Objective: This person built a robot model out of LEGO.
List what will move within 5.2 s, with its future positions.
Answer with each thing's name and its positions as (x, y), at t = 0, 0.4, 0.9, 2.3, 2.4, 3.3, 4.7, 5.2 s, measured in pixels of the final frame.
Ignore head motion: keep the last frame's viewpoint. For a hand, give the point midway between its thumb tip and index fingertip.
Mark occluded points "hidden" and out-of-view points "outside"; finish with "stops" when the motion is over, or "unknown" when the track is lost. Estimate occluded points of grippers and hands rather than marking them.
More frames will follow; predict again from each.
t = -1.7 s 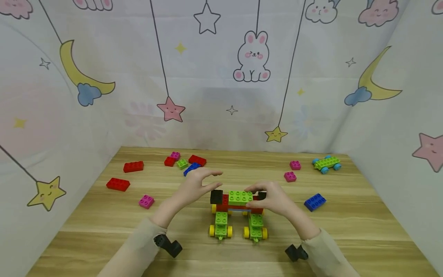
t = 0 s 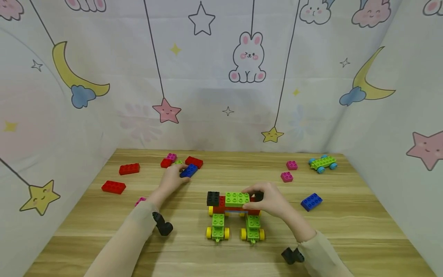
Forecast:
blue 2x4 LEGO brick: (189, 172) (189, 172) (190, 174) (192, 174) (193, 172) (220, 171) (238, 192) (239, 192)
left hand: (186, 171) (186, 172) (185, 173) (188, 173) (189, 172) (216, 172) (232, 191) (229, 191)
right hand: (238, 198) (238, 198) (238, 198) (238, 198) (238, 198) (243, 183) (240, 191) (241, 192)

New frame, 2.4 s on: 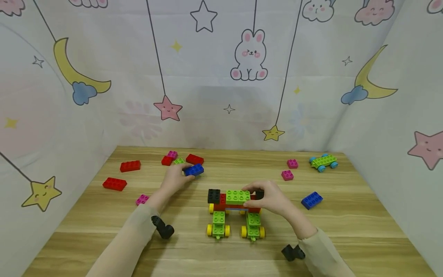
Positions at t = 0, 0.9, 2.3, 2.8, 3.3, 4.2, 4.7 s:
blue 2x4 LEGO brick: (194, 170) (222, 169) (239, 190) stops
left hand: (190, 170) (217, 170) (232, 189) (230, 189) stops
right hand: (238, 196) (244, 181) (241, 189) stops

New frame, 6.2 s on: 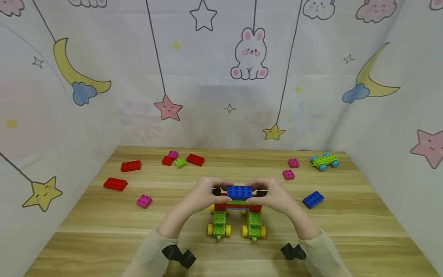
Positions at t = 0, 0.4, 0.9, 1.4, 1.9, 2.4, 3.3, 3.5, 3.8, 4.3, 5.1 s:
blue 2x4 LEGO brick: (313, 199) (313, 199) (313, 199) (313, 199) (313, 199) (313, 199) (312, 200) (312, 200) (311, 200) (306, 192) (279, 174)
right hand: (242, 192) (241, 192) (252, 186) (284, 178) (303, 184) (310, 190) (306, 196) (305, 197) (305, 199) (301, 191) (276, 173)

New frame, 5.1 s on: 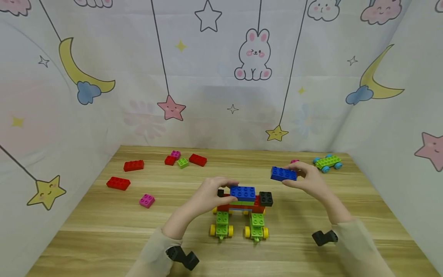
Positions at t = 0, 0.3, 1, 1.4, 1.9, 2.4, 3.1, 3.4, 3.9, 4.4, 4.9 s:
blue 2x4 LEGO brick: (284, 175) (271, 174) (250, 182) (245, 187) stops
right hand: (278, 174) (266, 175) (246, 181) (240, 186) stops

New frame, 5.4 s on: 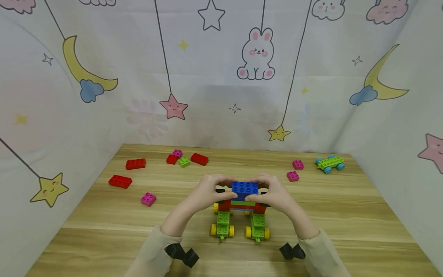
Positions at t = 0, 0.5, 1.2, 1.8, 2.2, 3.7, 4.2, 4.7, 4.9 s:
left hand: (234, 187) (235, 187) (232, 186) (189, 174) (153, 172) (124, 180) stops

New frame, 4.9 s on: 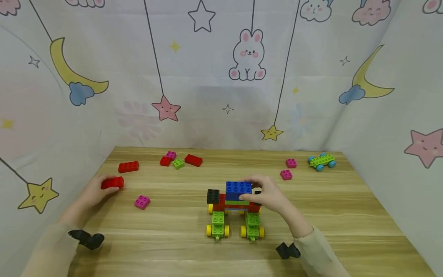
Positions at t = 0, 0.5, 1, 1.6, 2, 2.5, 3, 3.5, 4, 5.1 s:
red 2x4 LEGO brick: (113, 183) (125, 173) (162, 166) (205, 173) (218, 179) (225, 184) stops
left hand: (118, 181) (130, 172) (166, 166) (209, 172) (222, 177) (229, 182) stops

